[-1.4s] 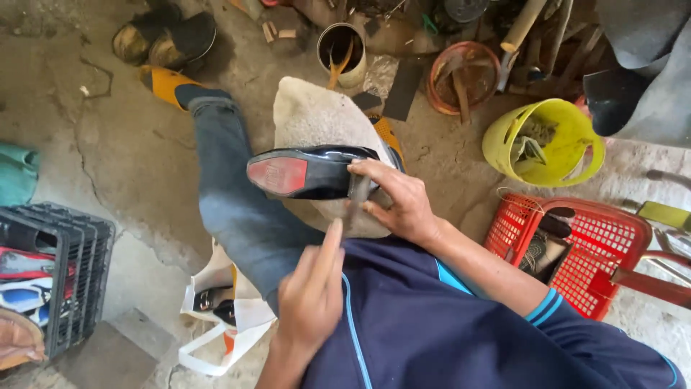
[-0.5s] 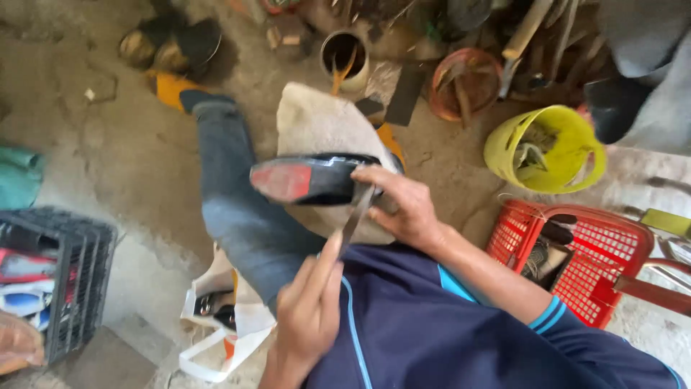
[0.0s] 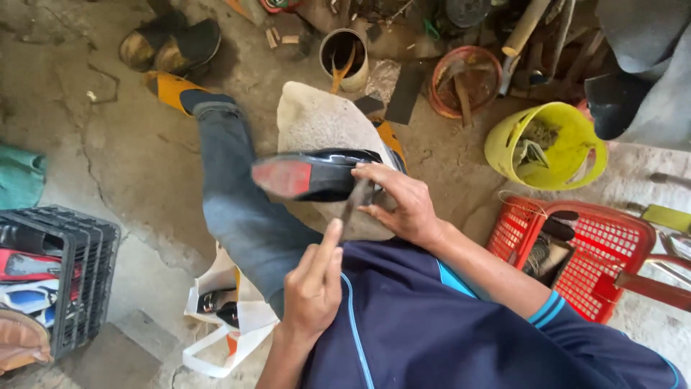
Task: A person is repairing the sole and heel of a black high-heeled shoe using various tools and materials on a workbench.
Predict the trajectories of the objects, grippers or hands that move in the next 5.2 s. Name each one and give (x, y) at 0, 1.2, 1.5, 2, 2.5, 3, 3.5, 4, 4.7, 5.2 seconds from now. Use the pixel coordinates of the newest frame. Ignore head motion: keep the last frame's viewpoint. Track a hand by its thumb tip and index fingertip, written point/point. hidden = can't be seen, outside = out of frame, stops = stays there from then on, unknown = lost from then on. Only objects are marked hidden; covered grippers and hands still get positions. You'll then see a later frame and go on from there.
black high-heeled shoe with red sole: (322, 176) (321, 180) (321, 179) (337, 157) (332, 132) (327, 128) (205, 264) (297, 229) (367, 109) (347, 100)
metal pliers with red handle: (351, 207) (355, 213) (344, 214) (248, 200) outside outside stops
wooden shoe brush: (341, 70) (341, 70) (341, 70) (341, 70) (341, 70) (341, 70) (341, 70) (341, 70) (341, 70) (313, 72)
left hand: (334, 253)/(333, 225) (333, 264)/(332, 234) (328, 261)/(323, 230) (244, 253)/(238, 222) outside (134, 29)/(146, 3) (138, 300)/(110, 255) (222, 237)/(223, 216) (353, 84)/(323, 62) (312, 99)/(300, 80)
right hand: (357, 205)/(358, 174) (365, 200)/(358, 174) (370, 201)/(358, 171) (374, 179)/(379, 145) (391, 126)/(386, 112) (386, 106)/(374, 104) (266, 238)/(252, 209) (325, 247)/(322, 209) (400, 138)/(417, 120) (382, 123)/(398, 108)

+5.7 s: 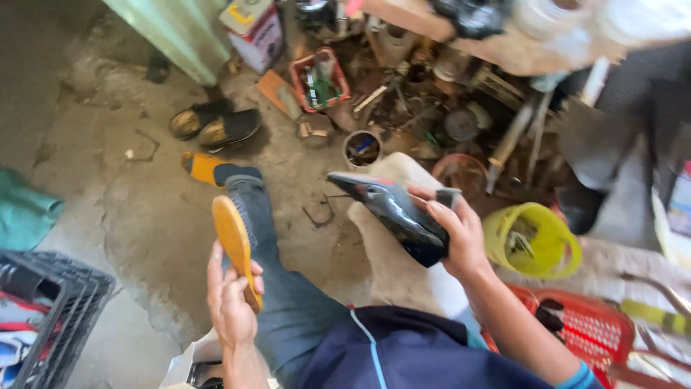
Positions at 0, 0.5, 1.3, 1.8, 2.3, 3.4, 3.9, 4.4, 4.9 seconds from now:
black high-heeled shoe with red sole: (397, 216) (409, 214) (410, 224) (445, 251) (447, 249) (418, 246) (395, 216) (443, 223) (434, 213)
wooden shoe brush: (235, 246) (429, 278) (410, 258) (414, 248) (420, 249) (406, 225) (430, 287) (428, 230) (457, 249)
left hand: (244, 280)/(220, 240) (423, 302)/(415, 266) (405, 280)/(396, 245) (405, 273)/(395, 236) (410, 275)/(399, 235) (397, 253)/(382, 210) (414, 317)/(407, 268) (420, 263)/(401, 226) (444, 280)/(431, 241)
right hand: (430, 206)/(415, 191) (475, 210)/(442, 208) (470, 229)/(447, 222) (496, 234)/(478, 240) (488, 234)/(501, 199) (445, 248)/(436, 236) (417, 250)/(422, 242) (438, 251)/(439, 253) (451, 257)/(453, 247)

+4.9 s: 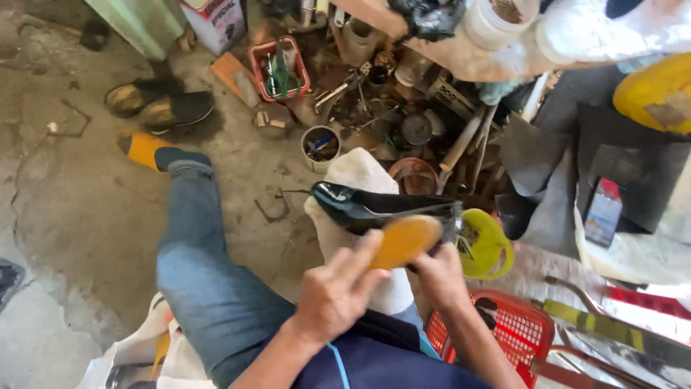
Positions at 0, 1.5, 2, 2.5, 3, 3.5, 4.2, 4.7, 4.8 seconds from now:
black high-heeled shoe with red sole: (383, 210) (385, 264) (356, 284) (366, 289) (390, 254) (387, 224) (394, 242) (355, 219) (362, 207)
wooden shoe brush: (399, 244) (324, 218) (302, 231) (315, 236) (313, 251) (388, 277) (363, 240) (386, 277) (361, 248)
left hand: (386, 274)/(375, 235) (315, 240)/(306, 212) (299, 265)/(294, 227) (305, 261)/(300, 223) (301, 252)/(311, 241) (381, 309)/(364, 265) (355, 275)/(335, 239) (370, 306)/(364, 261) (345, 282)/(333, 239)
right hand: (396, 253)/(399, 244) (385, 312)/(408, 272) (376, 296)/(392, 303) (394, 289)/(404, 303) (406, 291)/(414, 286) (431, 263)/(398, 265) (432, 237)/(375, 279) (396, 218)/(372, 239) (392, 226)/(373, 211)

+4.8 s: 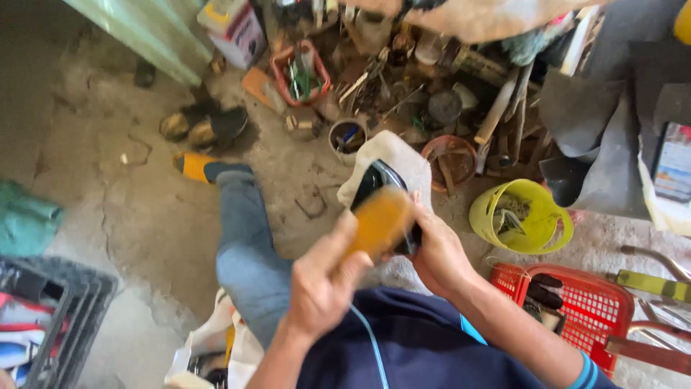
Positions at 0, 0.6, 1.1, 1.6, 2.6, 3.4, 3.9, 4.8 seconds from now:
black high-heeled shoe with red sole: (380, 189) (363, 218) (387, 156) (417, 204) (432, 211) (409, 193) (394, 219) (419, 204)
wooden shoe brush: (376, 227) (410, 259) (320, 224) (390, 237) (373, 243) (380, 268) (403, 239) (367, 181)
left hand: (363, 260)/(348, 221) (394, 291)/(383, 250) (318, 267)/(280, 226) (381, 267)/(367, 233) (361, 275)/(347, 237) (373, 290)/(362, 256) (391, 267)/(380, 228) (363, 204)/(350, 172)
right hand: (411, 204)/(393, 192) (406, 192)/(387, 205) (400, 219)/(376, 220) (399, 257)/(411, 241) (398, 274)/(412, 261) (423, 241)/(429, 217) (442, 218)/(430, 230) (459, 189)/(428, 218)

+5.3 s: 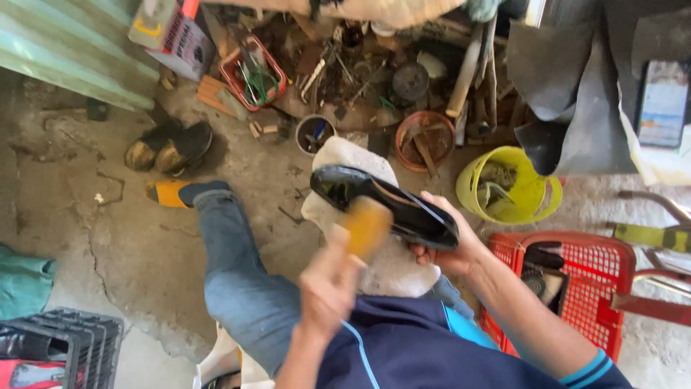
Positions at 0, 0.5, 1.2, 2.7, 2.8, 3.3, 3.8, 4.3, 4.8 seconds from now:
black high-heeled shoe with red sole: (389, 207) (330, 202) (234, 316) (288, 239) (293, 231) (330, 226) (358, 228) (360, 212) (355, 207)
wooden shoe brush: (363, 230) (337, 269) (247, 360) (279, 272) (308, 297) (261, 292) (212, 264) outside outside
left hand: (354, 263)/(341, 235) (333, 282)/(325, 249) (230, 356)/(246, 333) (283, 303)/(261, 278) (310, 320)/(288, 291) (283, 313)/(271, 310) (225, 319)/(207, 288) (200, 48)/(178, 5) (286, 172)/(267, 134)
right hand: (424, 192)/(408, 230) (388, 224)/(381, 219) (316, 315)/(304, 271) (302, 251)/(305, 229) (315, 232)/(331, 235) (360, 218)/(352, 203) (395, 229)/(392, 215) (402, 206)/(395, 192) (378, 189)/(380, 196)

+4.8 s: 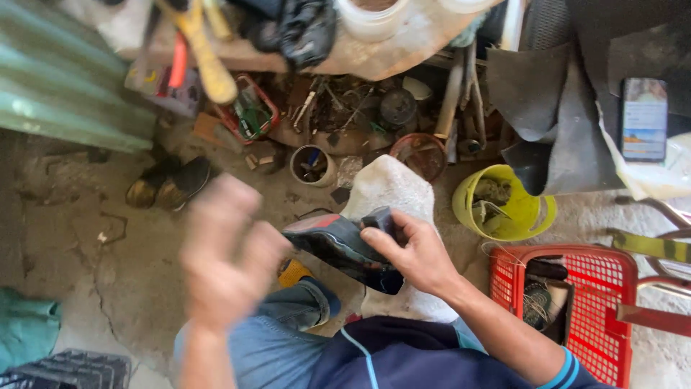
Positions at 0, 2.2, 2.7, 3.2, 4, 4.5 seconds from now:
black high-heeled shoe with red sole: (345, 251) hidden hidden (229, 303) outside (383, 380)
small white glue bottle: hidden hidden (84, 144) (94, 254) (196, 275) (294, 295)
right hand: (366, 232)/(370, 237) (81, 107)/(79, 91) (91, 147)/(75, 132) (103, 260)/(105, 238) outside/(261, 346) outside/(350, 319)

